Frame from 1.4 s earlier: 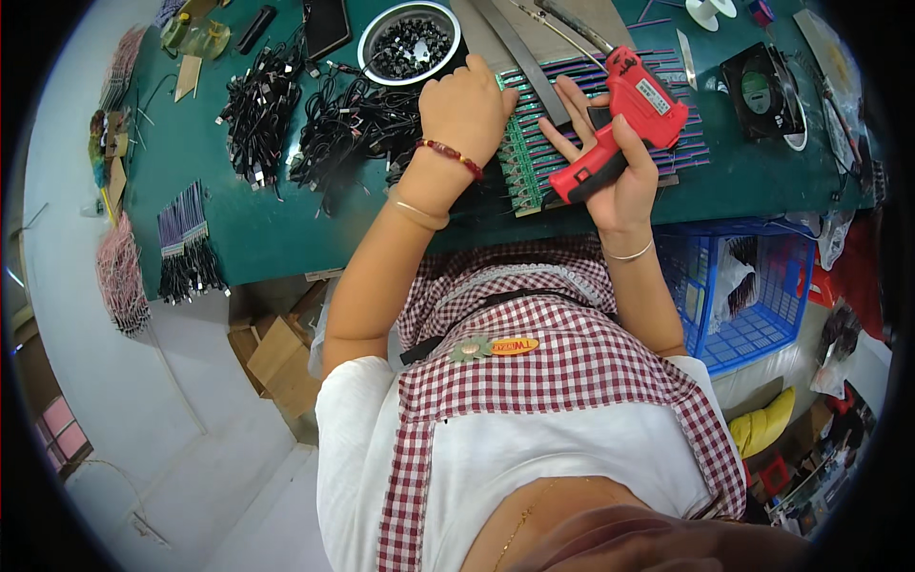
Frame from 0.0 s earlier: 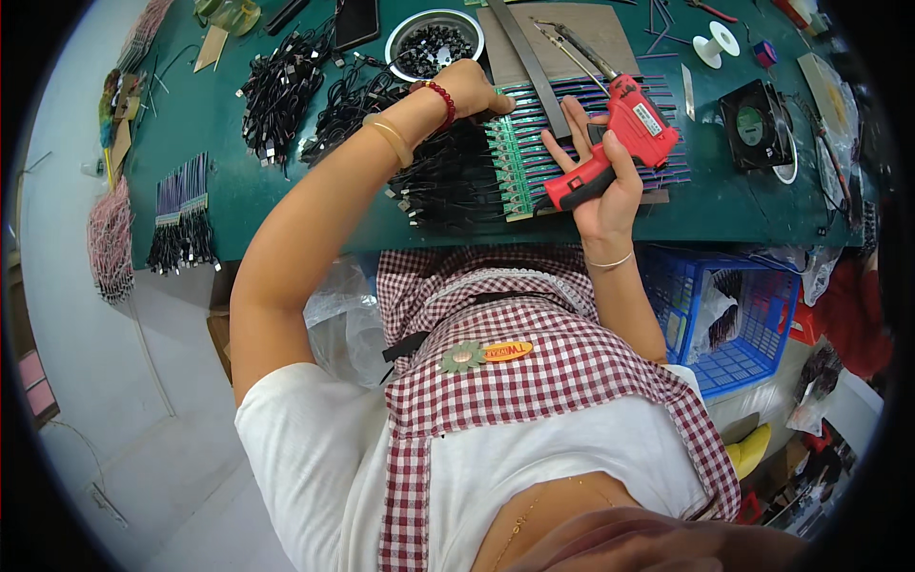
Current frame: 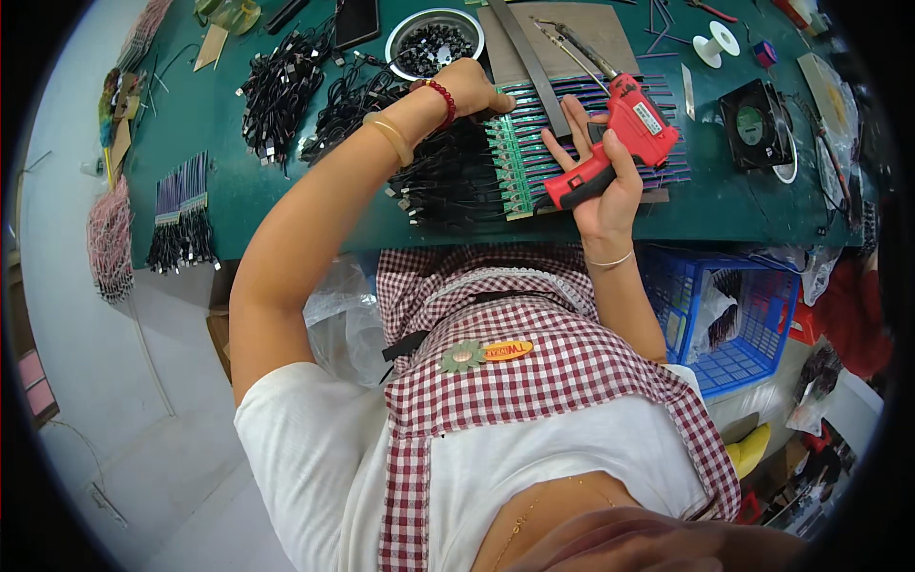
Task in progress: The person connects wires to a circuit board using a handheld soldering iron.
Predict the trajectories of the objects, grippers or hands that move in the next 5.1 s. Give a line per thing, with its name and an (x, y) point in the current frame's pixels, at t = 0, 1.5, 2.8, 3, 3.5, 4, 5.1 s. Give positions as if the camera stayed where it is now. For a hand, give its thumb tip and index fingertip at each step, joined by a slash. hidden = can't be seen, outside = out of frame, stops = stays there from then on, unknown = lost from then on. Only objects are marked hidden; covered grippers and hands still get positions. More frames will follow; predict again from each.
red soldering gun: (633, 126) (636, 130) (634, 127) (633, 127) (639, 107) (661, 117) (658, 117)
circuit board panel with colored wires and black cables: (510, 160) (508, 154) (503, 156) (503, 156) (469, 151) (161, 271) (180, 228)
left hand: (512, 108)/(486, 106) (511, 140)/(497, 85) (508, 96)/(484, 84) (512, 93)/(487, 87) (470, 79)/(465, 79) (122, 247)/(128, 235) (222, 221)/(196, 209)
right hand: (609, 133)/(602, 117) (615, 137)/(605, 122) (613, 135)/(600, 119) (610, 135)/(599, 122) (628, 114)/(608, 102) (643, 121)/(630, 110) (638, 121)/(626, 100)

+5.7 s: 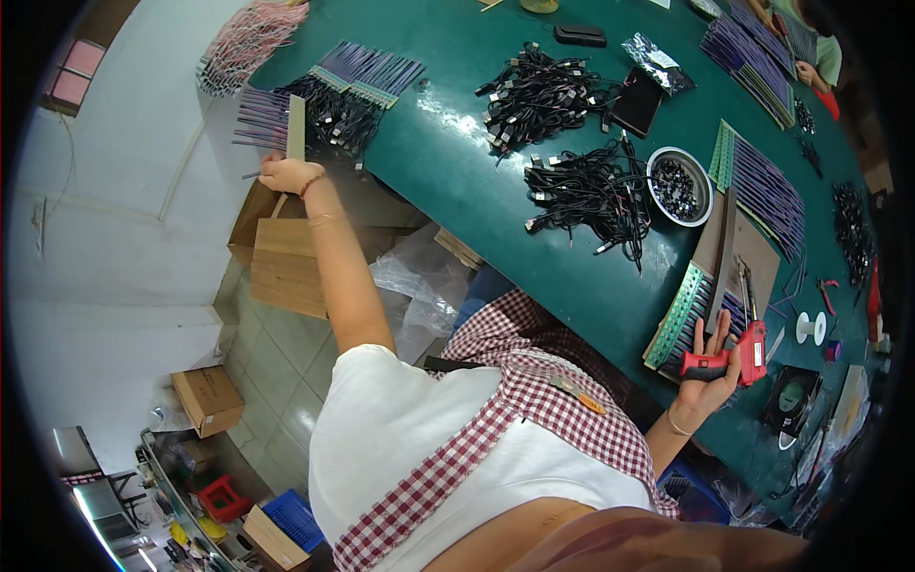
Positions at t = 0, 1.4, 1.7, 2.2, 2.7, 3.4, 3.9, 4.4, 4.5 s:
red soldering gun: (749, 350) (745, 353) (745, 352) (750, 354) (763, 385) (766, 376) (740, 365) (725, 354) (733, 357)
circuit board panel with colored wires and black cables: (296, 129) (380, 90) stops
small black electronic component: hidden hidden hidden hidden hidden hidden (692, 356) (680, 348) (675, 331)
left hand: (263, 162)/(275, 151) (680, 284)/(664, 280) (682, 283)/(667, 282) (678, 275)/(663, 273) (671, 214)/(670, 205) (680, 200)/(674, 194) (687, 352)/(680, 361) (674, 344)/(668, 346) (672, 319)/(667, 326)
right hand: (737, 346)/(735, 334) (731, 347)/(730, 337) (731, 348)/(731, 337) (736, 353)/(735, 338) (746, 387)/(747, 369) (748, 380)/(747, 361) (699, 361)/(712, 351) (688, 352)/(697, 349) (697, 353)/(701, 352)

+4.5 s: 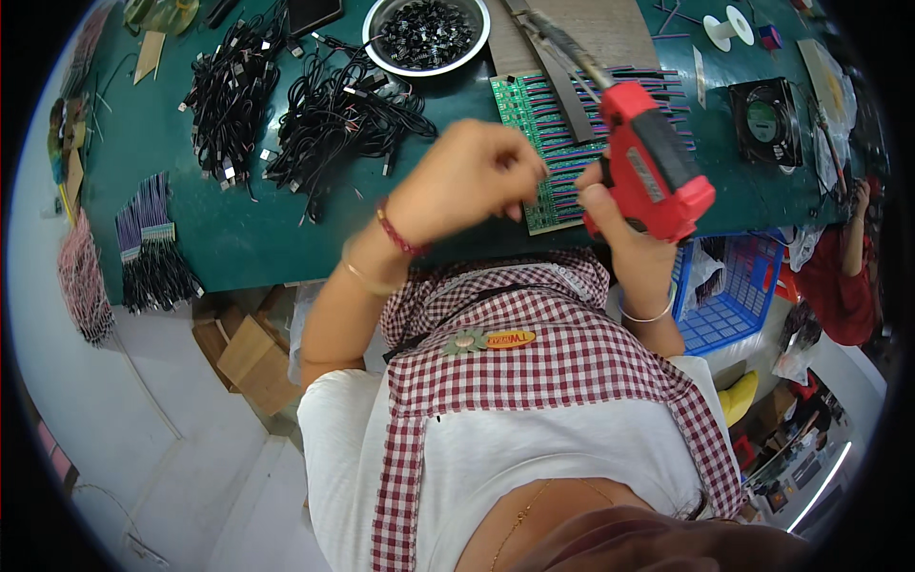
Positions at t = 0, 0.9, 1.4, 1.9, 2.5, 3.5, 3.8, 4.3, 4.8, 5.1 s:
red soldering gun: (646, 154) (640, 178) (643, 184) (643, 183) (640, 183) (641, 190) (647, 187) (645, 191) (664, 188) (670, 188)
small black electronic component: (545, 174) (509, 91) stops
left hand: (527, 167)/(532, 174) (487, 97)/(483, 106) stops
right hand: (589, 187)/(596, 177) (606, 213)/(614, 201) (611, 215)/(618, 195) (613, 214)/(618, 203) (613, 212)/(616, 220) (613, 219)/(616, 220) (614, 219)/(621, 195) (614, 221)/(619, 213) (626, 217)/(632, 191) (631, 215)/(635, 189)

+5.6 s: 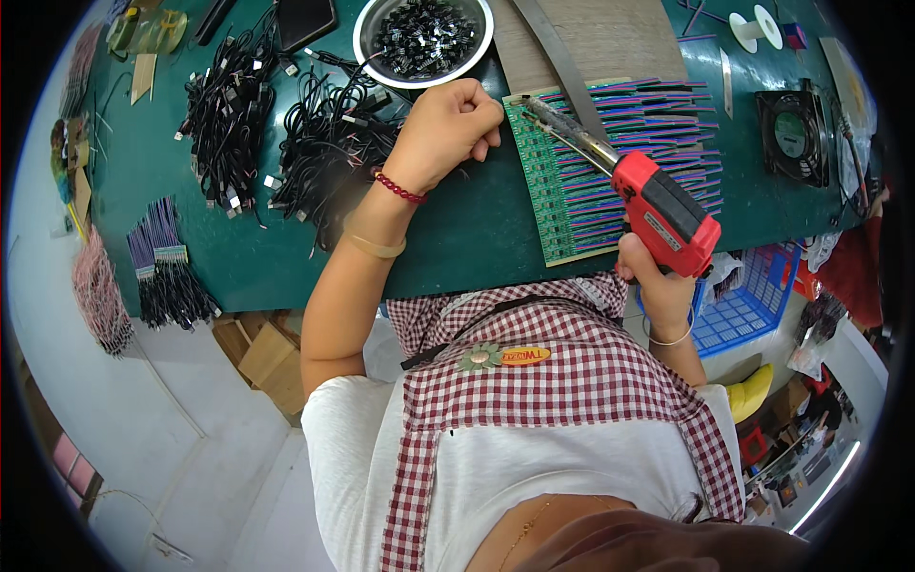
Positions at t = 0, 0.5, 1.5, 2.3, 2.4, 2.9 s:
red soldering gun: (659, 206) (680, 208) (730, 217) (649, 210) (638, 214) (684, 206)
small black electronic component: hidden hidden hidden (583, 232) (579, 237) (510, 121)
left hand: (501, 111)/(491, 121) (501, 110)/(492, 120) (525, 80)/(518, 75) (576, 245)/(573, 232) (567, 246)/(563, 239) (502, 121)/(498, 130)
right hand: (621, 241)/(631, 219) (639, 240)/(647, 214) (684, 237)/(689, 205) (593, 242)/(605, 214) (586, 241)/(600, 215) (640, 235)/(644, 210)

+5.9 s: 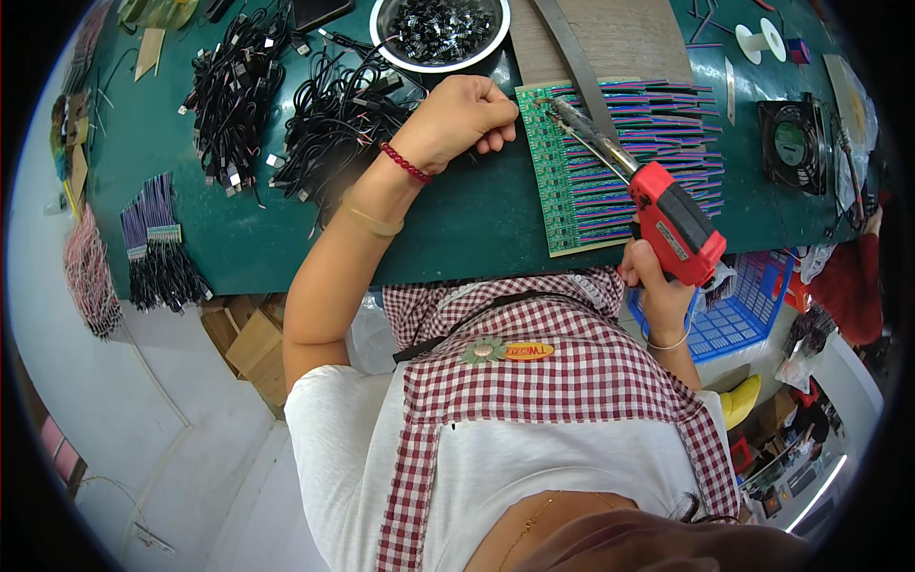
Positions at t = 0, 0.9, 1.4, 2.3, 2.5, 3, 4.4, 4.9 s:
red soldering gun: (669, 217) (714, 221) (731, 214) (679, 188) (656, 204) (688, 218) (657, 226) (660, 223)
small black electronic component: hidden hidden hidden (593, 235) (584, 236) (525, 119) (535, 121) (536, 118)
left hand: (516, 112)/(506, 118) (456, 42)/(450, 36) (460, 32)/(450, 28) (586, 238)/(587, 219) (573, 235)/(566, 230) (514, 121)/(508, 131) stops
right hand: (636, 245)/(638, 224) (677, 243)/(675, 212) (692, 232)/(688, 199) (606, 230)/(610, 216) (596, 237)/(597, 228) (645, 246)/(653, 224) (622, 255)/(628, 250) (622, 250)/(625, 249)

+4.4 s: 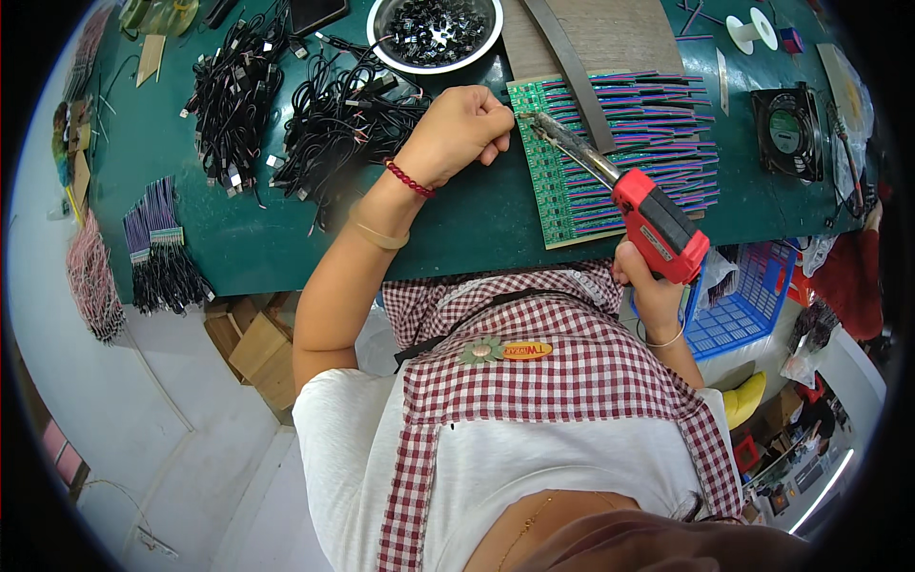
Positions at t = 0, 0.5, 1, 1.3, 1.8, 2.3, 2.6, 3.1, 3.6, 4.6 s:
red soldering gun: (655, 219) (657, 215) (678, 217) (672, 216) (683, 216) (709, 216) (720, 207) (653, 164) (639, 183) (659, 224)
small black electronic component: hidden hidden hidden hidden hidden hidden hidden (576, 208) (571, 227) (528, 121)
left hand: (511, 118)/(506, 128) (512, 117)/(505, 128) (511, 118)/(503, 128) (512, 116)/(504, 126) (506, 123)/(499, 136) (453, 40)/(440, 35) (505, 85)/(504, 83) (567, 208)/(561, 196) (556, 229)/(554, 216) (513, 130)/(505, 138)
right hand: (620, 249)/(626, 245) (620, 244)/(623, 242) (641, 242)/(645, 220) (636, 241)/(642, 217) (644, 241)/(648, 214) (667, 237)/(672, 208) (670, 230)/(675, 195) (588, 213)/(596, 193) (577, 234)/(587, 211) (629, 252)/(633, 229)

